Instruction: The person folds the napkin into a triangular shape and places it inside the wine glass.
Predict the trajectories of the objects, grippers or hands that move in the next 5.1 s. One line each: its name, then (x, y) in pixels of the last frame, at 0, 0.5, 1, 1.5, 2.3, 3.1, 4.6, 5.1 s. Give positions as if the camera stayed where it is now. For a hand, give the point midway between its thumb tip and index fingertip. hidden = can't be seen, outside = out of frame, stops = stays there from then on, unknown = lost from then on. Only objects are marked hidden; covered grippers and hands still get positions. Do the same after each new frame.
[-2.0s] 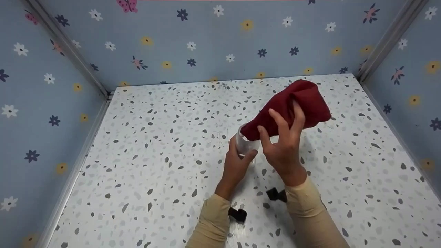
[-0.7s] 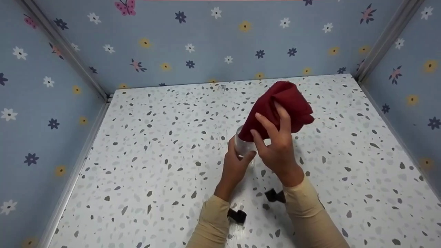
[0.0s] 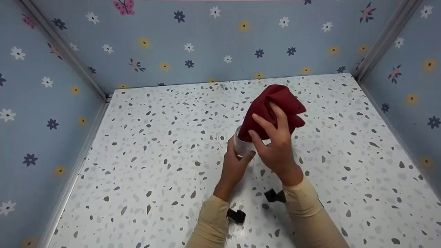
dark red cloth napkin: (271, 112) (270, 113) (270, 114) (267, 115) (267, 116) (266, 116) (266, 122) (266, 123)
right hand: (248, 120) (246, 121) (244, 121) (242, 124) (241, 126) (241, 127) (242, 132) (241, 134)

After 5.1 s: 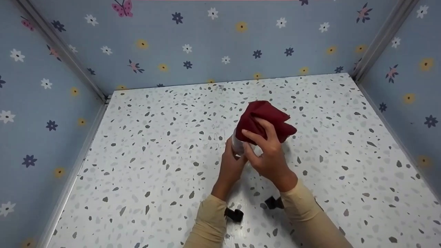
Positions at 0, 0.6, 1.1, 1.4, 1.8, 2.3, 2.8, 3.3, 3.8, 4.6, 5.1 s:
clear wine glass: (238, 145) (240, 146) (241, 145) (241, 146) (241, 146) (241, 145) (241, 145) (242, 145) (250, 142) stops
left hand: (239, 138) (238, 137) (238, 137) (238, 137) (239, 139) (239, 140) (238, 140) (236, 140) (236, 141) (233, 142) (229, 138)
right hand: (239, 134) (236, 135) (242, 131) (243, 132) (243, 135) (245, 134) (245, 134) (245, 133) (252, 130) stops

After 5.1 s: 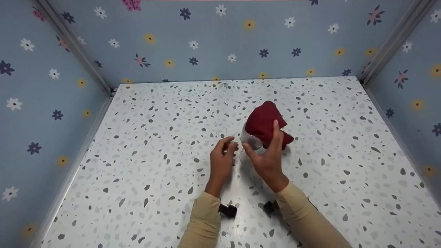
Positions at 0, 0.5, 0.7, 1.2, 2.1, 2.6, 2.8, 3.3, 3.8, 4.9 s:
left hand: (230, 136) (230, 129) (232, 125) (238, 116) (248, 111) (251, 109) (249, 110) (240, 111) (240, 108) (248, 114)

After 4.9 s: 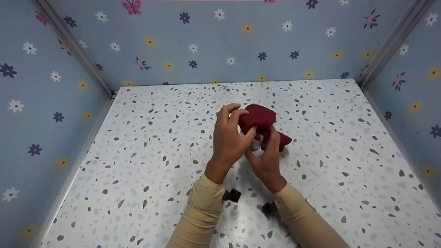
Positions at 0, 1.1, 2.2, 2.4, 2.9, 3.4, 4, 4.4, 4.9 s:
dark red cloth napkin: (260, 124) (253, 124) stops
left hand: (246, 116) (231, 109) (226, 108) (225, 108) (223, 108) (223, 109) (222, 114) (219, 111) (229, 113)

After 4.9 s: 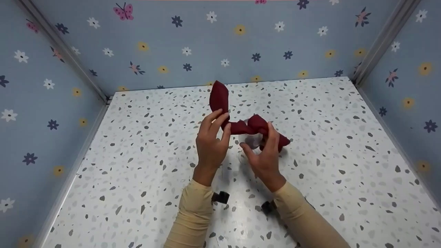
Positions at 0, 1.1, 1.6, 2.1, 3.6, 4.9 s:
left hand: (224, 115) (225, 124) (225, 122) (224, 120) (225, 124) (232, 129)

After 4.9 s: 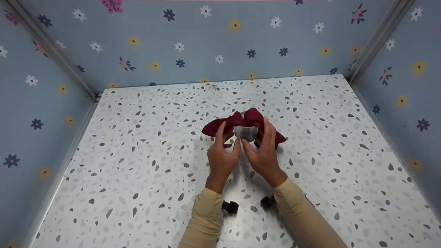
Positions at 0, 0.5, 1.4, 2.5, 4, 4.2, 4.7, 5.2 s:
dark red cloth napkin: (245, 120) (245, 119) (245, 119) (235, 115) stops
clear wine glass: (246, 134) (245, 133) (245, 134) (235, 130) stops
left hand: (227, 128) (231, 130) (234, 127) (222, 123) (199, 125) (198, 125) (198, 127) (196, 132)
right hand: (249, 126) (250, 125) (259, 120) (252, 116) (264, 122) (267, 125) (270, 127) (277, 128)

